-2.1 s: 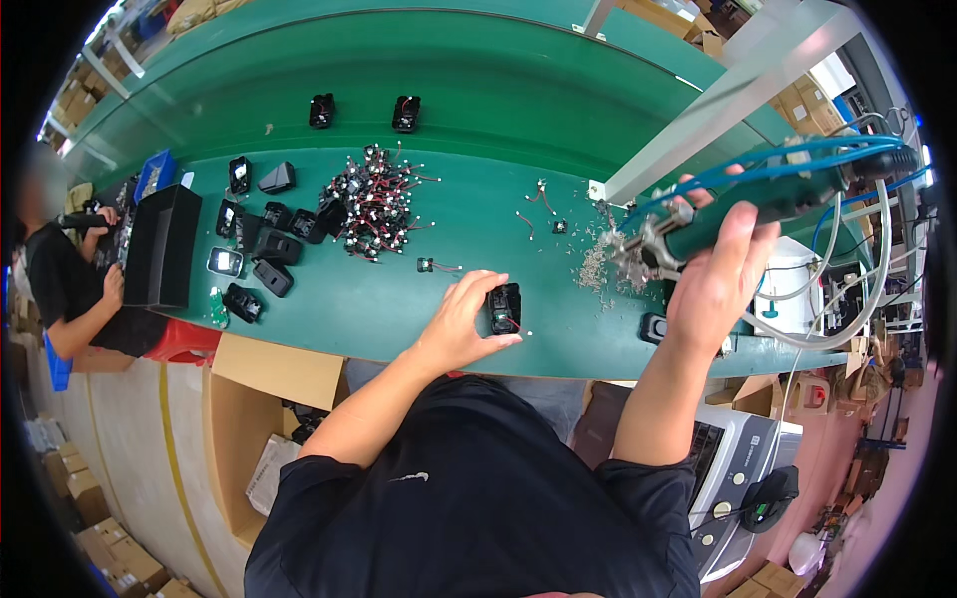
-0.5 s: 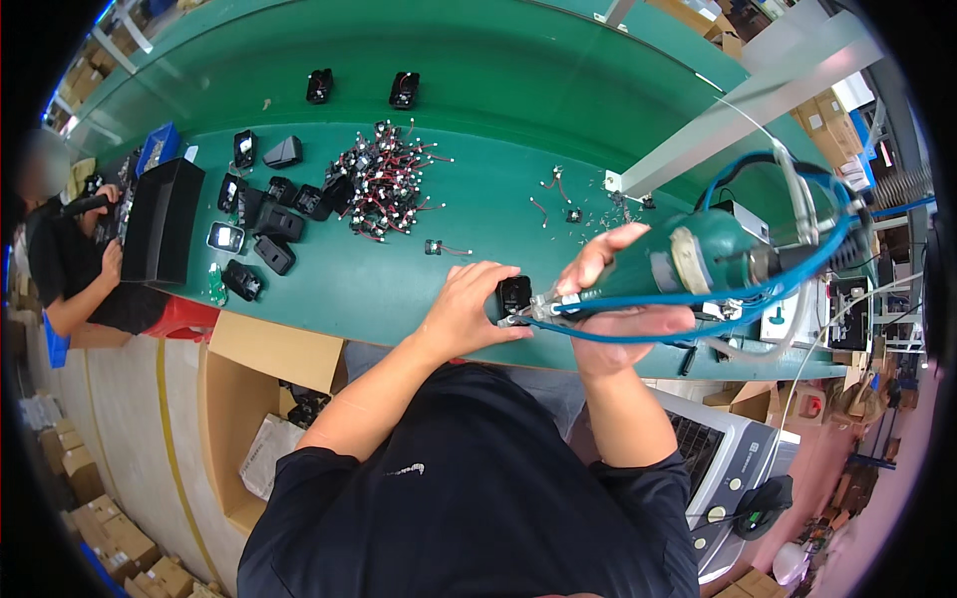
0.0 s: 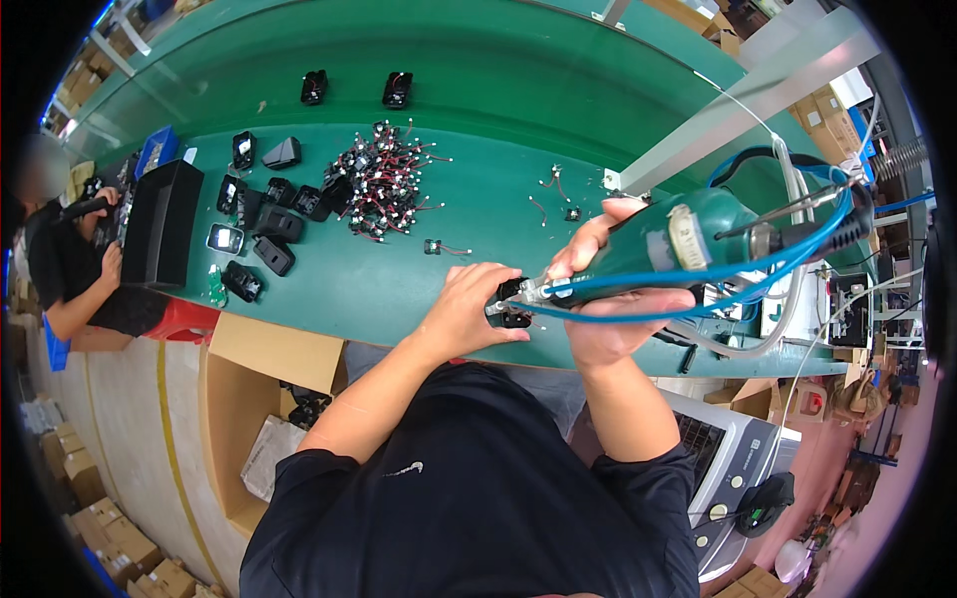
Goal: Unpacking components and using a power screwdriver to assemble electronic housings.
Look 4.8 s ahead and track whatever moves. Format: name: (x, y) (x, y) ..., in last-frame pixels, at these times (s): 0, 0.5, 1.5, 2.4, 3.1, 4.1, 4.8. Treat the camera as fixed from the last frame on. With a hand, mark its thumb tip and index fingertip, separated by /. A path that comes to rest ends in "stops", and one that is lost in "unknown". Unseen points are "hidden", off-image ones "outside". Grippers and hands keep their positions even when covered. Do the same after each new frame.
green power screwdriver: (658, 247) (647, 257) (719, 219) (740, 151) stops
black plastic housing: (511, 302) (511, 300) (434, 86) (382, 79) stops
black plastic housing: (338, 194) (338, 194) hidden (300, 189) (381, 306) (453, 313) (465, 309)
small circuit board with wires: (432, 247) (432, 247) (432, 247) (448, 255) (431, 329) (465, 326) (481, 303)
left hand: (521, 338)/(518, 272) (520, 337)/(516, 274) (439, 113)/(439, 72) (336, 207)/(328, 172) (398, 286)/(390, 257) (462, 346)/(462, 270) (470, 332)/(474, 271)
right hand: (707, 314)/(604, 197) (682, 319)/(591, 218) (683, 256)/(747, 225) (459, 260)/(456, 254) (443, 332)/(444, 323) (472, 337)/(478, 328) (482, 333)/(478, 316)

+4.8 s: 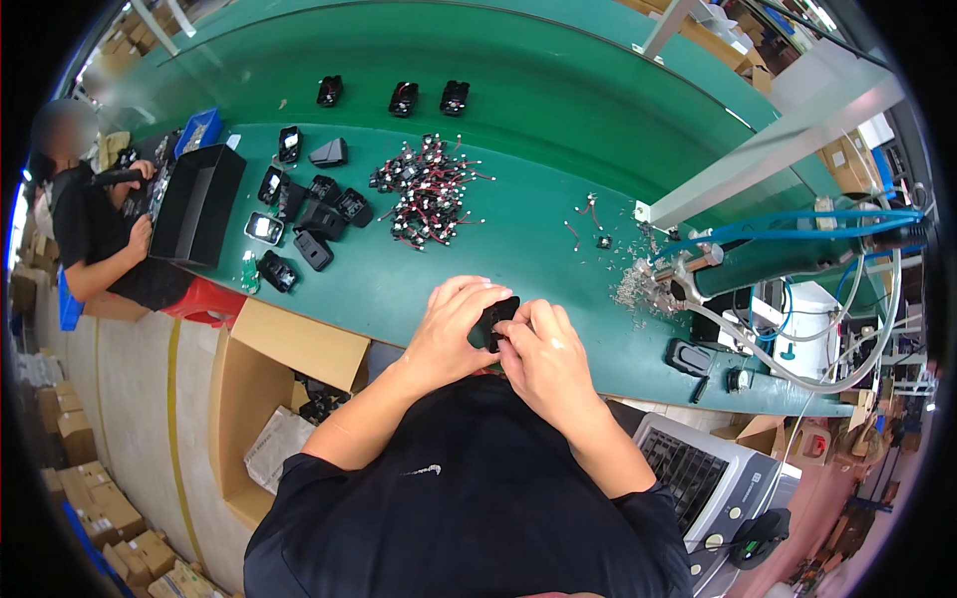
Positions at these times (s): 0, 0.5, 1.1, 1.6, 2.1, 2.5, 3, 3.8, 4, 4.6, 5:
green power screwdriver: (770, 260) (770, 260) (723, 252) (699, 281) (687, 288) (785, 280) (669, 271) (706, 255) (672, 264) (735, 258) (764, 252)
black plastic housing: (499, 321) (525, 298) (533, 302) (532, 303) (534, 302) (532, 306) (532, 308) (535, 308) (533, 308) (532, 303) (530, 316)
small circuit board with wires: (514, 319) (527, 307) (535, 315) (535, 315) (534, 315) (533, 315) hidden hidden hidden hidden hidden
left hand: (497, 345)/(509, 288) (535, 333)/(530, 276) (540, 340)/(529, 308) (540, 341)/(525, 314) (540, 340)/(526, 314) (537, 342)/(534, 292) (540, 345)/(540, 280) (541, 344)/(541, 278) (541, 344)/(541, 278) (536, 327)/(544, 295) (571, 287)/(579, 280)
right hand: (510, 347)/(508, 331) (709, 277)/(769, 243) (769, 305)/(703, 194) (742, 356)/(657, 225) (721, 347)/(637, 245) (826, 363)/(747, 199) (720, 331)/(624, 221) (757, 319)/(654, 203) (721, 318)/(624, 216) (781, 329)/(688, 205) (828, 330)/(747, 208)

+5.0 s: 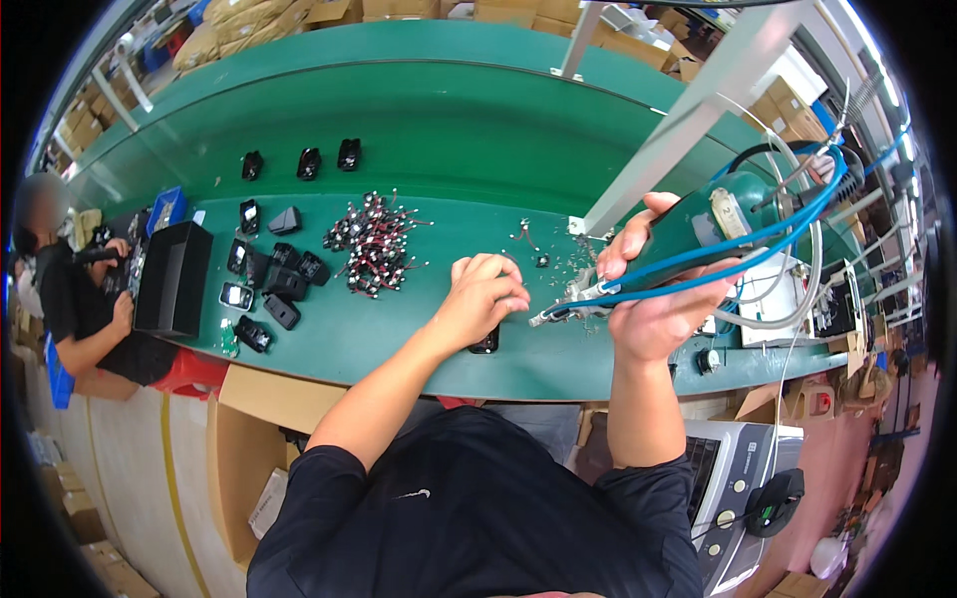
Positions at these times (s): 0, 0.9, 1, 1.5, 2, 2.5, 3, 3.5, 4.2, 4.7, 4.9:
green power screwdriver: (691, 232) (740, 231) (743, 233) (748, 227) (761, 238) (733, 238) (632, 238) (555, 263) (573, 246) (548, 264) (542, 270)
left hand: (519, 308)/(524, 300) (542, 308)/(551, 304) (541, 308)/(550, 304) (550, 314)/(550, 311) (551, 300)/(555, 301) (545, 299)/(556, 291) (483, 372)/(474, 295) (506, 369)/(493, 309) stops
right hand: (757, 282)/(648, 194) (755, 261)/(659, 187) (756, 265)/(661, 187) (751, 264)/(663, 191) (766, 273)/(681, 192) (733, 275)/(664, 203) (674, 278)/(590, 217) (638, 303)/(540, 239) (682, 294)/(561, 218) (642, 301)/(540, 239) (631, 309)/(536, 250)

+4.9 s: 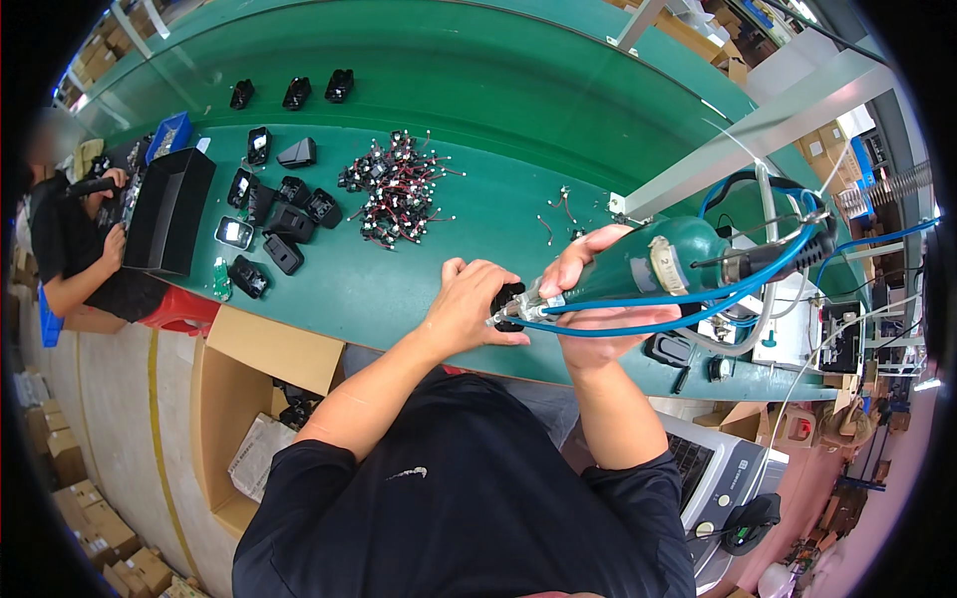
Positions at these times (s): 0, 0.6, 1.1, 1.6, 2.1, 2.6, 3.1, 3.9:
green power screwdriver: (640, 269) (800, 263) (793, 209) stops
black plastic housing: (510, 306) (497, 122) (417, 92) stops
black plastic housing: (292, 223) (292, 223) (292, 223) (292, 223) (297, 219) (359, 288) (447, 301) (443, 317)
small circuit board with wires: hidden hidden hidden hidden (397, 231) (457, 273) (465, 296) (501, 301)
left hand: (522, 343)/(514, 280) (494, 157)/(493, 105) (344, 113)/(350, 84) (303, 278)/(260, 240) (326, 242)/(295, 194) (383, 288)/(370, 258) (459, 309)/(457, 283) (464, 333)/(452, 290)
right hand: (688, 316)/(592, 227) (765, 273)/(772, 214) (669, 313)/(755, 297) (379, 254)/(376, 234) (393, 218)/(398, 209) (459, 276)/(466, 273) (479, 306)/(471, 280) (501, 306)/(502, 300)

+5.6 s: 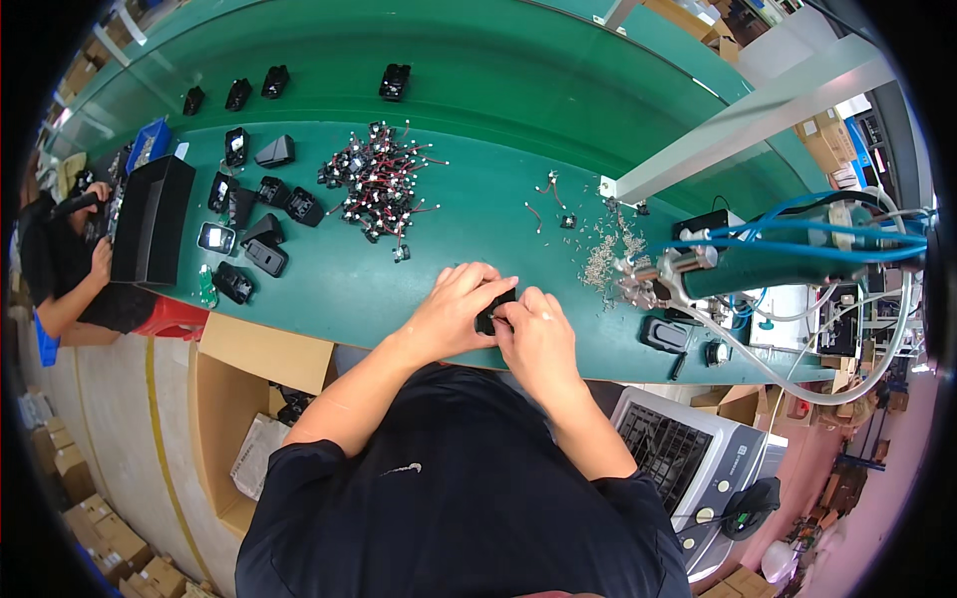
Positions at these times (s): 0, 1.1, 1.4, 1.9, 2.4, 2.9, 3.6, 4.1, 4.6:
green power screwdriver: (785, 266) (687, 271) (667, 272) (650, 278) (727, 243) (756, 234) (677, 230) (803, 194) (801, 198)
left hand: (492, 336)/(515, 280) (505, 331)/(492, 303) (504, 331)/(491, 303) (504, 330)/(490, 303) (504, 334)/(498, 276) (506, 336)/(500, 271) stops
right hand: (506, 324)/(504, 315) (706, 336)/(628, 205) (680, 331)/(608, 215) (659, 331)/(591, 232) (756, 325)/(667, 182) (789, 317)/(700, 159) (695, 305)/(636, 164) (881, 253)/(779, 121) (869, 262)/(764, 110)

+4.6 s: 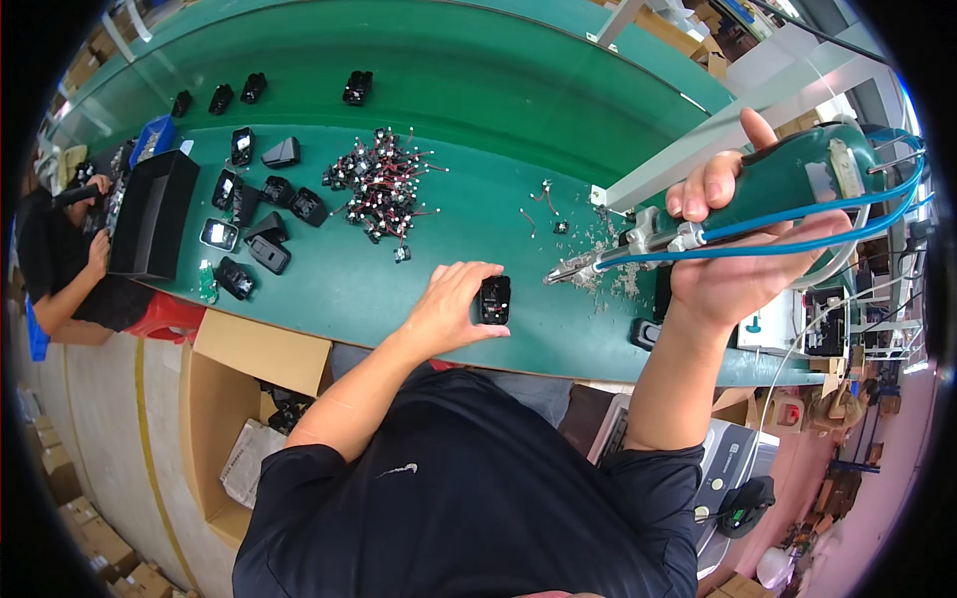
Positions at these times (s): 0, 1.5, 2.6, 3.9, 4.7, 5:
green power screwdriver: (775, 190) (693, 227) (804, 241) (774, 247) (780, 258) (775, 264)
left hand: (502, 334)/(499, 270) (504, 330)/(503, 266) (582, 275)/(602, 277) (553, 253)/(572, 259) (573, 256)/(589, 264) (584, 266)/(591, 272)
right hand: (842, 243)/(739, 115) (743, 280)/(636, 178) (847, 301)/(789, 183) (803, 303)/(754, 191) (811, 317)/(760, 203) (805, 321)/(760, 205)

